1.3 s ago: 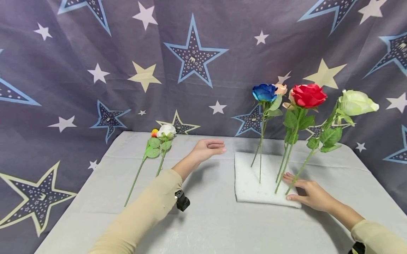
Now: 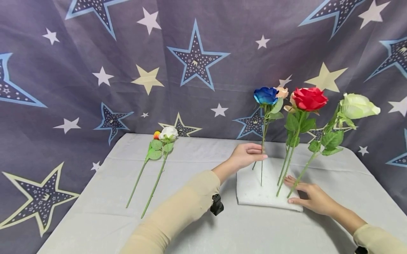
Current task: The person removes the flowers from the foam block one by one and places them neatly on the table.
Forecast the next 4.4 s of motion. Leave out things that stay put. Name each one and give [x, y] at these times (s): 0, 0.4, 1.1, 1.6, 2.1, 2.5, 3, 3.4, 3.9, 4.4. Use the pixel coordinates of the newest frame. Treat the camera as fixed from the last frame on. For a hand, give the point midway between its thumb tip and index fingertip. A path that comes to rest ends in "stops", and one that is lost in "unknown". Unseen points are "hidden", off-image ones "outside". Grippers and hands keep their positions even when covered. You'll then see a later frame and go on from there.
blue rose: [265, 126] [265, 125] [263, 125] [264, 123] [257, 118] [245, 122] [234, 132] [224, 140] [212, 144] [201, 146]
left hand: [261, 152] [261, 150] [259, 148] [259, 145] [254, 141] [243, 142] [231, 151] [221, 158] [209, 162] [198, 163]

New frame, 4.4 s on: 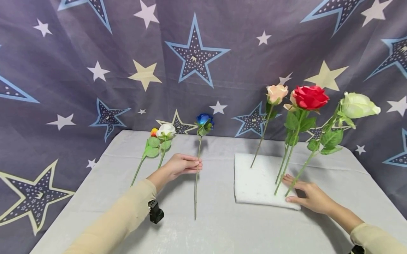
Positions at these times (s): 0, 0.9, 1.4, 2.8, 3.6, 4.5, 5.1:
blue rose: [200, 145] [182, 145] [178, 149] [171, 151] stops
left hand: [196, 161] [176, 160] [171, 162] [165, 158] [191, 145] [248, 143] [276, 151]

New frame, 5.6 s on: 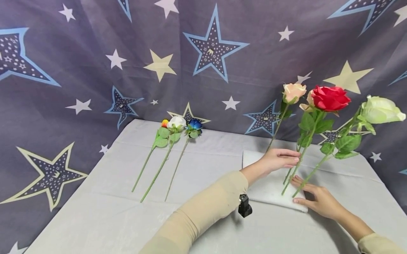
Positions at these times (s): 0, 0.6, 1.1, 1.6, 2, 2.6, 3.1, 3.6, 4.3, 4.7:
red rose: [314, 127] [310, 127] [308, 127] [309, 124] [301, 123] [285, 121] [258, 119] [238, 119] [232, 122] [229, 125]
left hand: [295, 157] [294, 159] [295, 159] [296, 156] [290, 153] [277, 148] [253, 143] [233, 142] [225, 144] [221, 145]

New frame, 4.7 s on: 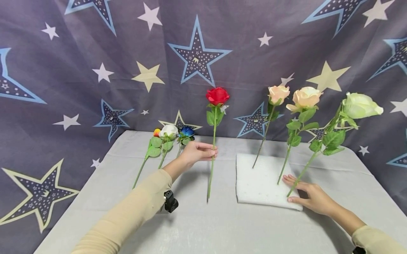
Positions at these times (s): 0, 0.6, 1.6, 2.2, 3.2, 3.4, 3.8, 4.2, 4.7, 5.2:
red rose: [215, 129] [209, 134] [191, 153] stops
left hand: [212, 150] [204, 155] [186, 167] [181, 170] [181, 163] [183, 159] [197, 150] [216, 141] [240, 133] [252, 126]

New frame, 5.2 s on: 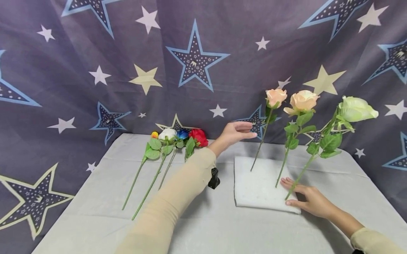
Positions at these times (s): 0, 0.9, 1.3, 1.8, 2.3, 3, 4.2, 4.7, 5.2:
small peach rosebud: [268, 122] [266, 122] [266, 121] [265, 119] [252, 119] [238, 124] [213, 158] [202, 159] [204, 161]
left hand: [250, 129] [259, 139] [259, 137] [259, 136] [246, 135] [233, 140] [208, 166] [199, 166] [195, 166]

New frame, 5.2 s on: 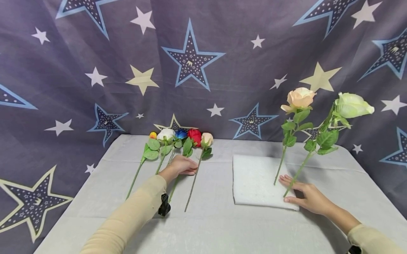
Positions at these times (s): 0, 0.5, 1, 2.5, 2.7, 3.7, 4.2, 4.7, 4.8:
large peach rose: [291, 132] [291, 132] [291, 132] [291, 132] [291, 132] [295, 136] [280, 133] [284, 135] [284, 135]
left hand: [194, 165] [194, 165] [198, 154] [268, 146] [273, 152] [282, 160] [274, 158] [275, 161] [275, 161]

